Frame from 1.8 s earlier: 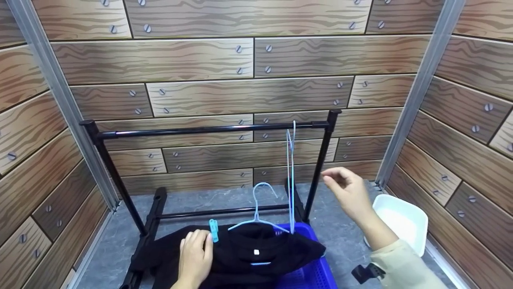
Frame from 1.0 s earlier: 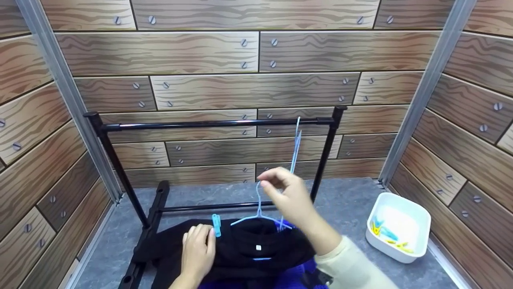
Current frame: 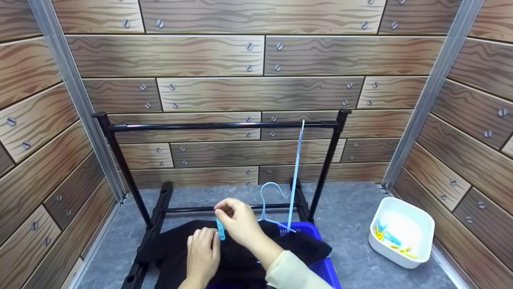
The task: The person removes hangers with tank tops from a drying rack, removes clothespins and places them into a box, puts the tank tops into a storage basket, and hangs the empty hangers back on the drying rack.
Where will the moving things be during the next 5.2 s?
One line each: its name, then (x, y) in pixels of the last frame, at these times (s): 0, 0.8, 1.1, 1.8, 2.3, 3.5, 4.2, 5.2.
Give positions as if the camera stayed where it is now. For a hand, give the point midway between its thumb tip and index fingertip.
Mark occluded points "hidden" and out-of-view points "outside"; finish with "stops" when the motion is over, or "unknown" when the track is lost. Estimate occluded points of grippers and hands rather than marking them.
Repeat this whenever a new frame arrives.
turquoise clothespin: (220, 230) (221, 233) (221, 233) (219, 226) (221, 231) (235, 204) (269, 183) (331, 176)
right hand: (224, 212) (228, 220) (227, 222) (223, 223) (226, 221) (237, 204) (275, 179) (338, 171)

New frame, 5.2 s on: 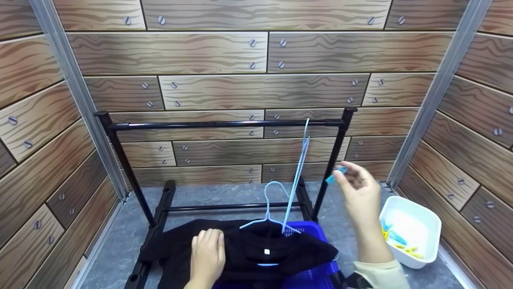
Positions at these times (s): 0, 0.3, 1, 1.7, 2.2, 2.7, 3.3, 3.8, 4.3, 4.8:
turquoise clothespin: (336, 175) (358, 181) (402, 201) (410, 230) (407, 240) (403, 242) hidden hidden hidden hidden
right hand: (343, 171) (364, 176) (407, 194) (415, 224) (408, 236) (405, 239) (403, 236) (397, 223) (385, 212) (367, 207)

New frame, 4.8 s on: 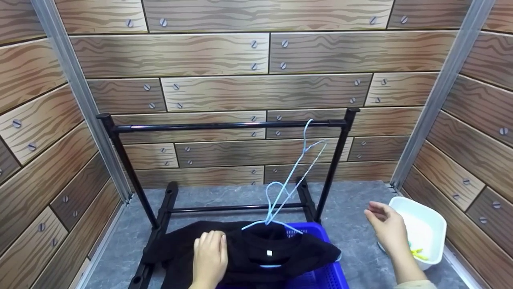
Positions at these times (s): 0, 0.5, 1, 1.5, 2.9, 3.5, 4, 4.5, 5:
light blue wire hanger: (269, 230) (269, 229) (270, 229) (269, 229) (268, 230) (265, 229) (262, 227) (258, 225) (254, 220)
right hand: (371, 208) (357, 208) (340, 210) (324, 216) (305, 237) (307, 234) (316, 234) (329, 233) (331, 228)

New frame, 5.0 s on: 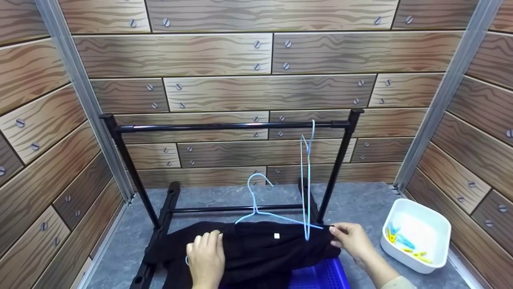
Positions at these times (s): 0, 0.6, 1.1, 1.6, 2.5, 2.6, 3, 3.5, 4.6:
light blue wire hanger: (256, 221) (252, 220) (252, 220) (255, 223) (261, 229) (262, 229) (263, 230) (265, 231) (278, 226)
right hand: (334, 230) (331, 230) (325, 236) (320, 241) (323, 240) (323, 241) (324, 242) (329, 242) (343, 240)

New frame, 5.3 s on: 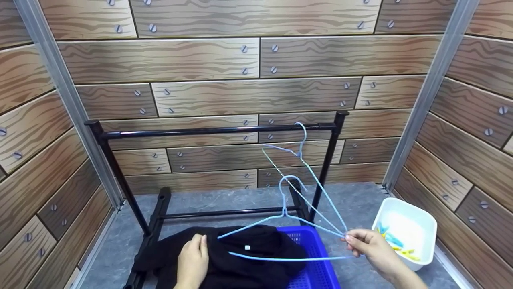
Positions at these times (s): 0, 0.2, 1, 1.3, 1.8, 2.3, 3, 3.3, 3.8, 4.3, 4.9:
light blue wire hanger: (285, 224) (287, 226) (290, 220) (288, 221) (285, 222) (277, 225) (267, 226) (262, 225) (254, 221) (240, 210) (223, 185)
left hand: (215, 242) (218, 244) (237, 262) (227, 247) (215, 231) (234, 231) (227, 232) (223, 232) (214, 228) (200, 223) (187, 215)
right hand: (349, 240) (352, 241) (351, 238) (349, 238) (348, 239) (339, 241) (331, 242) (333, 243) (334, 246) (333, 249) (332, 250)

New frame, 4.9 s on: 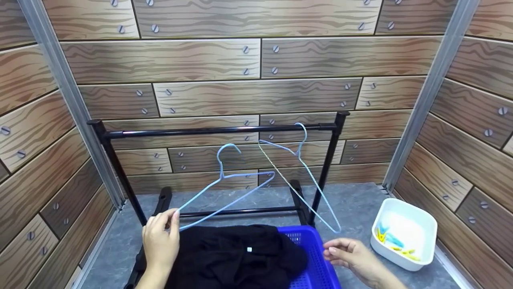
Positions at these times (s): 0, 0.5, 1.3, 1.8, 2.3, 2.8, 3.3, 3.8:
light blue wire hanger: (224, 185) (224, 172) (222, 159) (226, 161) (234, 167) (247, 167) (253, 167) (251, 167)
left hand: (188, 214) (192, 204) (200, 197) (207, 198) (219, 204) (232, 208) (245, 213) (248, 214)

